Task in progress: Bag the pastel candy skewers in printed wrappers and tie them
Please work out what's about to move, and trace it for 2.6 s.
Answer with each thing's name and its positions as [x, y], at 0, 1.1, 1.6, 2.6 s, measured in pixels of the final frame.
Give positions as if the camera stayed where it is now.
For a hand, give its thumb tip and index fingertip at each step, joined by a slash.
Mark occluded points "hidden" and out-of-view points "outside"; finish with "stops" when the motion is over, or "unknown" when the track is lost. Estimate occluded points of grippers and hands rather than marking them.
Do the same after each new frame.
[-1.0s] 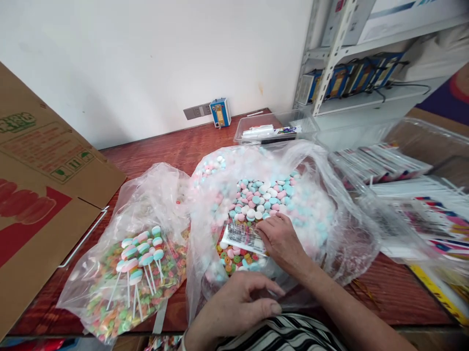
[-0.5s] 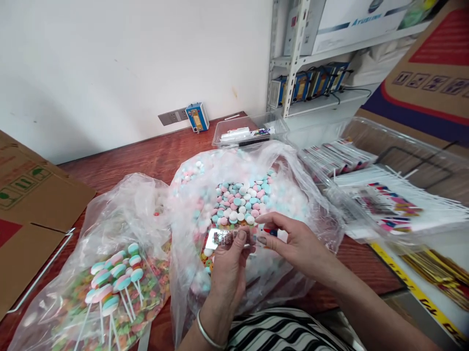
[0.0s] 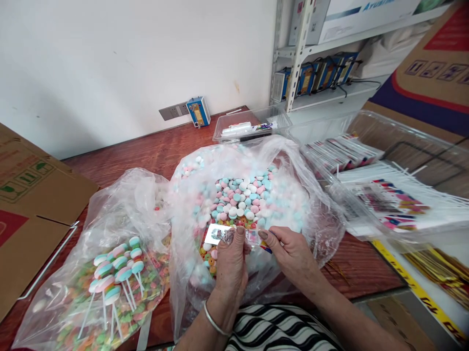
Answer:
printed clear wrapper: [236, 237] [233, 237] [218, 238] [158, 291]
left hand: [240, 225]/[240, 235] [235, 227]/[236, 231] [213, 227]/[222, 225] [136, 277]/[151, 279]
right hand: [261, 230]/[273, 251] [253, 248]/[250, 248] [229, 258]/[223, 250] [201, 254]/[193, 243]

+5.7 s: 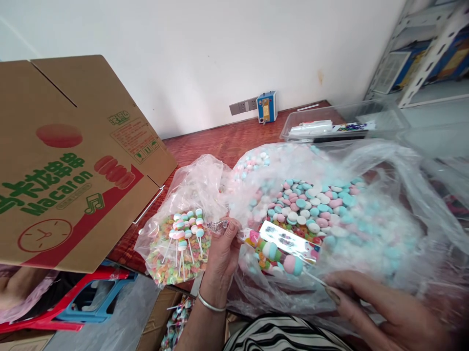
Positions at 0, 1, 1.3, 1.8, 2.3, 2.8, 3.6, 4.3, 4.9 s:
printed clear wrapper: [233, 231] [254, 222] [256, 222] [262, 214] [264, 221] [265, 221] [274, 215] [289, 226] [288, 232]
pastel candy skewer: hidden [273, 243] [274, 243] [284, 236] [281, 239] [282, 238] [287, 232] [293, 233] [290, 236]
left hand: [235, 222]/[235, 230] [254, 212]/[261, 215] [259, 211]/[265, 216] [263, 210]/[269, 207] [266, 209]/[270, 216] [272, 208]/[274, 216] [285, 211]/[291, 218] [289, 215]/[298, 222] [274, 209]/[280, 215]

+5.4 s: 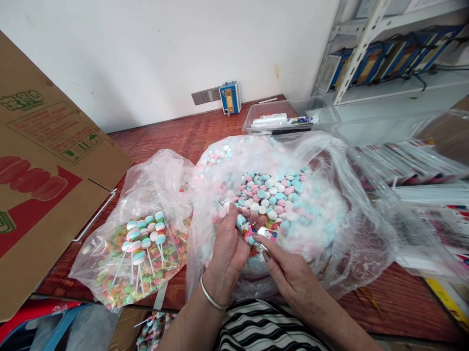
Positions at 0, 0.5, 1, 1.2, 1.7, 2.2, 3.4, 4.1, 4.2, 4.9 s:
printed clear wrapper: [245, 228] [243, 217] [250, 202] [253, 207] [253, 204] [256, 202] [260, 203] [243, 204] [244, 204] [243, 198]
pastel candy skewer: [247, 233] [249, 225] [254, 212] [253, 215] [254, 211] [255, 209] [259, 210] [249, 214] [249, 215] [248, 204]
left hand: [236, 203]/[241, 209] [247, 207]/[248, 206] [268, 222]/[265, 211] [261, 218]/[262, 219] [263, 217]/[262, 224] [257, 216]/[250, 207] [261, 214]/[256, 202] [250, 193]/[245, 193] [253, 194]/[246, 196] [258, 203]/[258, 199]
right hand: [267, 256]/[253, 233] [273, 245]/[263, 229] [270, 246]/[263, 223] [268, 235]/[260, 233] [263, 218]/[261, 224] [260, 219]/[261, 226] [262, 217]/[263, 225] [266, 243]/[265, 257] [265, 245]/[264, 262] [264, 232]/[264, 245]

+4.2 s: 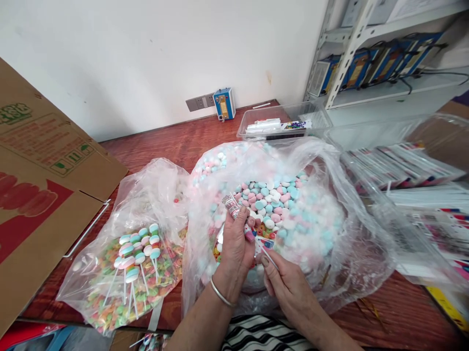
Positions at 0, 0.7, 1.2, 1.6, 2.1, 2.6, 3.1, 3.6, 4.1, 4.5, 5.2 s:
printed clear wrapper: [239, 216] [238, 209] [235, 218] [247, 216] [246, 216] [244, 217] [246, 216] [258, 214] [260, 210] [278, 252] [251, 213]
pastel candy skewer: [245, 227] [243, 216] [239, 223] [250, 220] [250, 222] [246, 221] [249, 221] [258, 220] [260, 217] [281, 263] [254, 220]
left hand: [248, 205]/[242, 207] [253, 215]/[254, 210] [244, 209]/[248, 205] [256, 234]/[241, 217] [260, 243]/[262, 242] [257, 232]/[259, 227] [261, 233]/[266, 234] [262, 231]/[260, 228] [267, 232]/[271, 230] [293, 282]/[299, 293] [267, 237]/[269, 239]
right hand: [262, 259]/[261, 276] [261, 245]/[261, 258] [260, 246]/[260, 260] [266, 245]/[262, 248] [268, 245]/[261, 249] [261, 250]/[258, 261] [268, 242]/[266, 231] [266, 242]/[268, 255] [272, 243]/[272, 251] [276, 232]/[266, 235] [276, 237]/[262, 234]

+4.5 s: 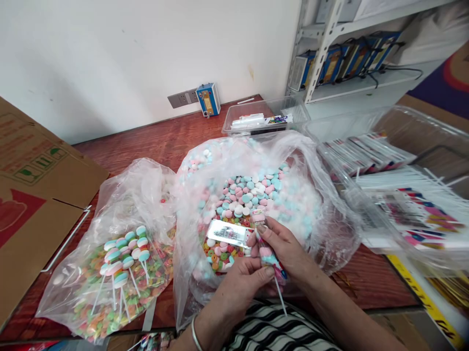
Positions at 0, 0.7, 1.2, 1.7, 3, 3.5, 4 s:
printed clear wrapper: [263, 240] [237, 206] [234, 201] [232, 203] [261, 238] [270, 242] [303, 255]
pastel candy skewer: [265, 250] [239, 213] [237, 206] [237, 210] [264, 248] [271, 249] [296, 256]
gold twist tie: hidden hidden hidden hidden [332, 270] [341, 281] hidden
left hand: [276, 265]/[282, 274] [252, 227]/[255, 229] [254, 216]/[255, 216] [254, 225]/[254, 222] [278, 273]/[275, 269] [276, 267]/[275, 270] [270, 258]/[279, 262]
right hand: [260, 222]/[252, 226] [260, 226]/[247, 225] [260, 217]/[253, 217] [259, 232]/[251, 229] [341, 284]/[340, 289] [312, 296]/[312, 301] [322, 288]/[318, 295]

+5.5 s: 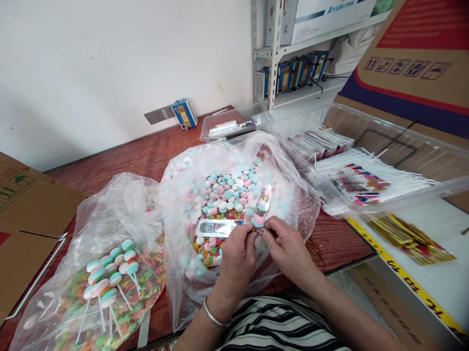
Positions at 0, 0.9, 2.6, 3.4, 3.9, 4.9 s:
printed clear wrapper: [263, 205] [252, 285] hidden hidden hidden hidden
pastel candy skewer: [261, 212] [252, 275] hidden hidden hidden hidden
left hand: [255, 233]/[257, 230] [249, 234]/[257, 239] outside [235, 253]/[240, 256] [216, 236]/[220, 233] [228, 219]/[230, 225]
right hand: [261, 228]/[265, 240] [254, 236]/[258, 244] [231, 231]/[228, 225] [235, 231]/[235, 235] [236, 254]/[226, 246] [244, 223]/[251, 241]

